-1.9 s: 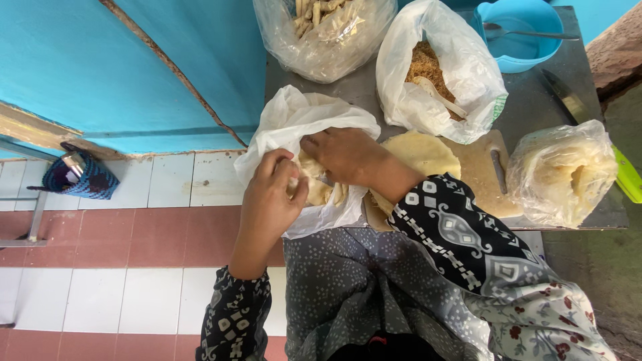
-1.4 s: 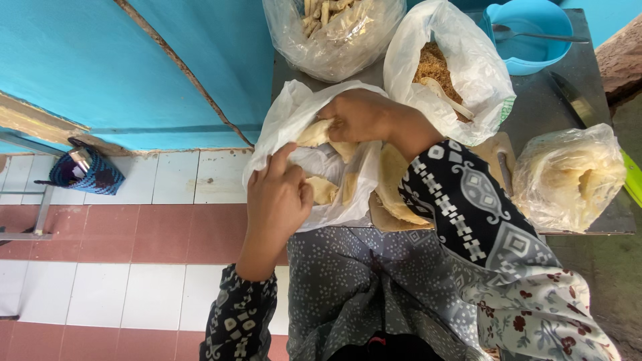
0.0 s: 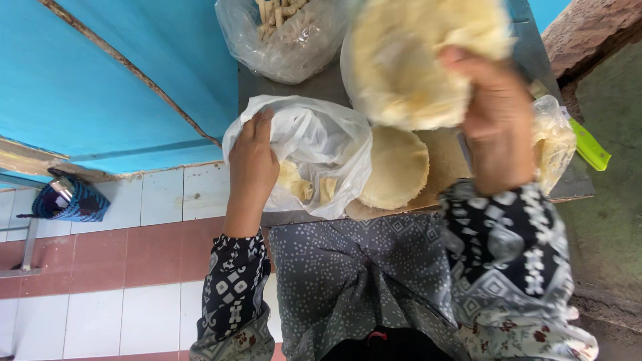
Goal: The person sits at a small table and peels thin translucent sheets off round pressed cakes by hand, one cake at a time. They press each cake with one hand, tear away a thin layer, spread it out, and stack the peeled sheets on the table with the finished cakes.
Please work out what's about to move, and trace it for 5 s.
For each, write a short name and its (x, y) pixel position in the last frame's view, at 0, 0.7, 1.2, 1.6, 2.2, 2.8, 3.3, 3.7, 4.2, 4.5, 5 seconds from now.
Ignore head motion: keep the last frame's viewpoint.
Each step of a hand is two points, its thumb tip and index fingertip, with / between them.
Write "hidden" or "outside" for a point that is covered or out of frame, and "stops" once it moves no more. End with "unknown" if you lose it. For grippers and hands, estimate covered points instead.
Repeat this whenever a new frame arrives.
white plastic bag of wrappers: (304, 152) (305, 146) (305, 146) (305, 146) (305, 146) (280, 112) (288, 133) (280, 124) (283, 145) (290, 147) (289, 154)
ragged stack of round wrappers: (421, 58) (459, 96) (459, 96) (459, 96) (459, 96) (459, 96) (459, 96) (459, 96) (459, 96) (464, 95) (467, 82)
smooth stack of round wrappers: (393, 167) (393, 167) (392, 163) (392, 163) (406, 164) (291, 141) (307, 122) hidden hidden hidden hidden
left hand: (267, 145)/(270, 106) (375, 212)/(376, 196) (386, 214)/(378, 182) (388, 215)/(379, 183) (294, 135)/(271, 61) (238, 93)/(251, 102) (229, 156)/(221, 118) (298, 200)/(311, 170) (328, 134)/(326, 108) (339, 171)/(337, 143) (406, 203)/(412, 166)
right hand: (449, 55)/(450, 21) (447, 139)/(445, 132) (397, 153)/(422, 139) (396, 164)/(406, 147) (426, 160)/(426, 122) (296, 115)/(283, 105) (305, 76)/(299, 71) (305, 66)/(293, 67) (305, 123)/(309, 115) (450, 143)/(436, 113) (493, 96)/(481, 76)

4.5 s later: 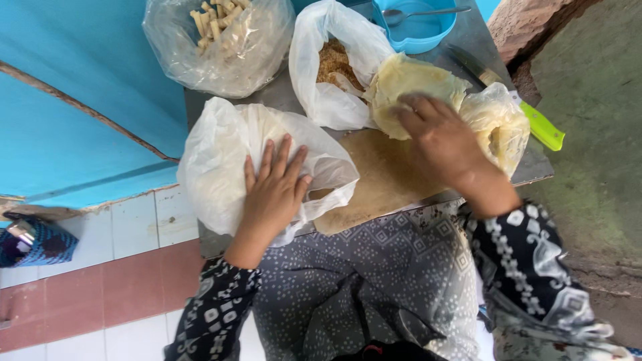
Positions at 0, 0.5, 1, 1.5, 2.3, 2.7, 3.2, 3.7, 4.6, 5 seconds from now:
white plastic bag of wrappers: (251, 162) (246, 173) (246, 173) (246, 173) (246, 173) (246, 173) (233, 168) stops
ragged stack of round wrappers: (413, 92) (419, 76) (414, 125) (415, 125) (428, 112) (554, 69) (361, 177) (357, 177) (365, 184) (368, 169)
left hand: (308, 180)/(302, 150) (376, 206)/(377, 168) (330, 175)/(327, 156) (376, 140)/(373, 142) (405, 149)/(398, 123) (404, 153)/(396, 120) (296, 147)/(296, 135) (323, 158)/(317, 159) (352, 178)/(351, 179) (339, 180)/(345, 180)
right hand: (413, 138)/(395, 110) (449, 86)/(435, 67) (420, 192)/(405, 154) (416, 131)/(418, 126) (427, 106)/(430, 93) (609, 50)/(601, 20) (382, 224)/(352, 186) (353, 191)/(356, 183) (366, 152)/(358, 153) (352, 191)/(358, 176)

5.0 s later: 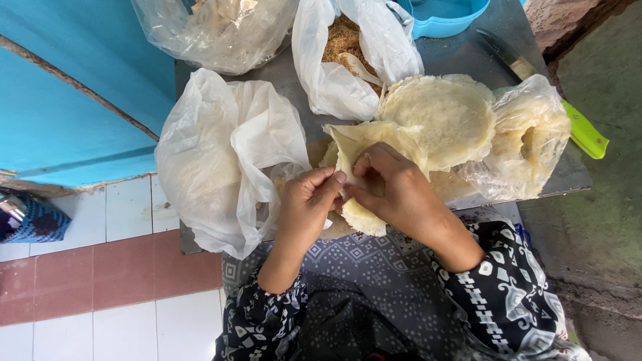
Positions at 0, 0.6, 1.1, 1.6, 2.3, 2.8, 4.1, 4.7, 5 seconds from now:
ragged stack of round wrappers: (376, 165) (368, 168) (370, 167) (365, 166) (367, 169) (352, 181) (356, 177) (354, 177) (432, 114)
left hand: (343, 176)/(349, 177) (352, 190)/(353, 181) (337, 194)/(338, 190) (394, 204)/(388, 180) (348, 158)/(351, 157) (306, 161)/(317, 153) (319, 169)/(323, 160) (329, 181)/(331, 174) (369, 111)/(373, 103)
right hand: (355, 189)/(364, 173) (371, 167)/(372, 161) (364, 220)/(367, 194) (405, 194)/(395, 180) (365, 196)/(356, 186) (378, 162)/(381, 124) (374, 152)/(382, 141) (360, 166)/(376, 154) (449, 104)/(472, 76)

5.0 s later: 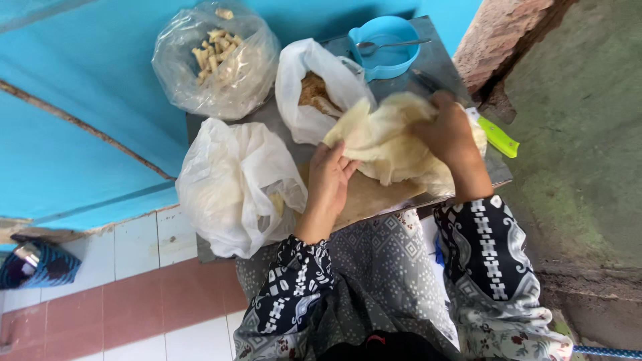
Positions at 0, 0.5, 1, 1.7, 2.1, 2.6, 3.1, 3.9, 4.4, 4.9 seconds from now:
ragged stack of round wrappers: (393, 135) (388, 147) (397, 148) (392, 145) (401, 135) (408, 142) (408, 142) (408, 142) (393, 145) (406, 151)
thin translucent wrapper sheet: hidden hidden (351, 152) (332, 166) (303, 158) (353, 178) (355, 187) (323, 184) (321, 182) (313, 180)
left hand: (341, 137)/(345, 131) (345, 141)/(336, 138) (318, 155)/(316, 141) (308, 160)/(309, 150) (284, 145)/(282, 132) (371, 230)/(367, 193) (340, 195)/(335, 184) (335, 195)/(329, 171) (343, 177)/(339, 156) (369, 121)/(382, 130)
right hand: (406, 126)/(421, 103) (375, 131)/(372, 116) (402, 108)/(406, 103) (393, 128)/(390, 109) (370, 157)/(365, 147) (401, 175)/(395, 164) (369, 222)/(363, 208) (342, 227)/(336, 208) (388, 146)/(375, 139) (421, 117)/(423, 113)

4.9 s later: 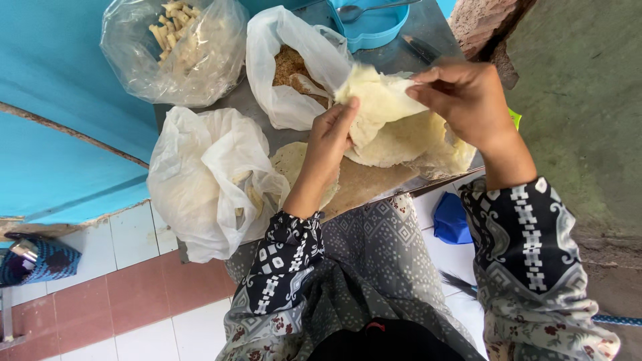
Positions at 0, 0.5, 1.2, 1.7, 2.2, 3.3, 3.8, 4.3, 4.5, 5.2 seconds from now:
ragged stack of round wrappers: (396, 130) (394, 114) stops
thin translucent wrapper sheet: (376, 98) (387, 144) (417, 130) (362, 147) (363, 142) (370, 145) (377, 159) (383, 155) (379, 150) (307, 154)
left hand: (355, 97)/(370, 107) (383, 124)/(383, 124) (380, 142)/(386, 132) (348, 148)/(360, 130) (362, 155)/(361, 129) (337, 130)/(339, 129) (366, 132)/(365, 132) (378, 141)/(378, 139) (358, 129)/(360, 129) (310, 113)/(309, 115)
right hand: (413, 91)/(414, 86) (390, 146)/(390, 118) (462, 111)/(461, 105) (409, 141)/(405, 126) (384, 146)/(391, 139) (415, 134)/(413, 125) (398, 130)/(399, 131) (422, 124)/(420, 126) (446, 119)/(441, 124) (489, 93)/(488, 97)

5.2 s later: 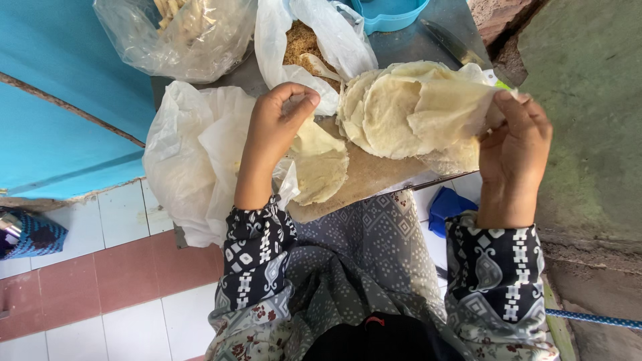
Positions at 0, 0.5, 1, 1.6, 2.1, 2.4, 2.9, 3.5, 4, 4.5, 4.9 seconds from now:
thin translucent wrapper sheet: (313, 140) (324, 166) (315, 157) (312, 160) (313, 161) (314, 160) (313, 162) (303, 160) stops
thin translucent wrapper sheet: (453, 112) (446, 107) (446, 107) (446, 107) (446, 107) (446, 107) (446, 107) (437, 102) (439, 103) (387, 145) (362, 159)
left hand: (318, 97)/(317, 99) (327, 153)/(340, 109) (315, 183)/(313, 162) (251, 202)/(240, 197) (300, 191)/(297, 186) (301, 192)/(305, 186) (299, 203)/(298, 196) (371, 149)/(371, 135) (392, 93)/(403, 86) (383, 131)/(389, 117) (353, 135)/(369, 128)
right hand: (507, 88)/(505, 92) (344, 164)/(341, 151) (347, 174)/(339, 163) (351, 181)/(343, 170) (344, 178)/(341, 170) (341, 181)/(338, 174) (344, 193)/(338, 184) (454, 110)/(463, 109) (473, 97)/(471, 88) (420, 117)/(408, 95) (402, 122)/(389, 96)

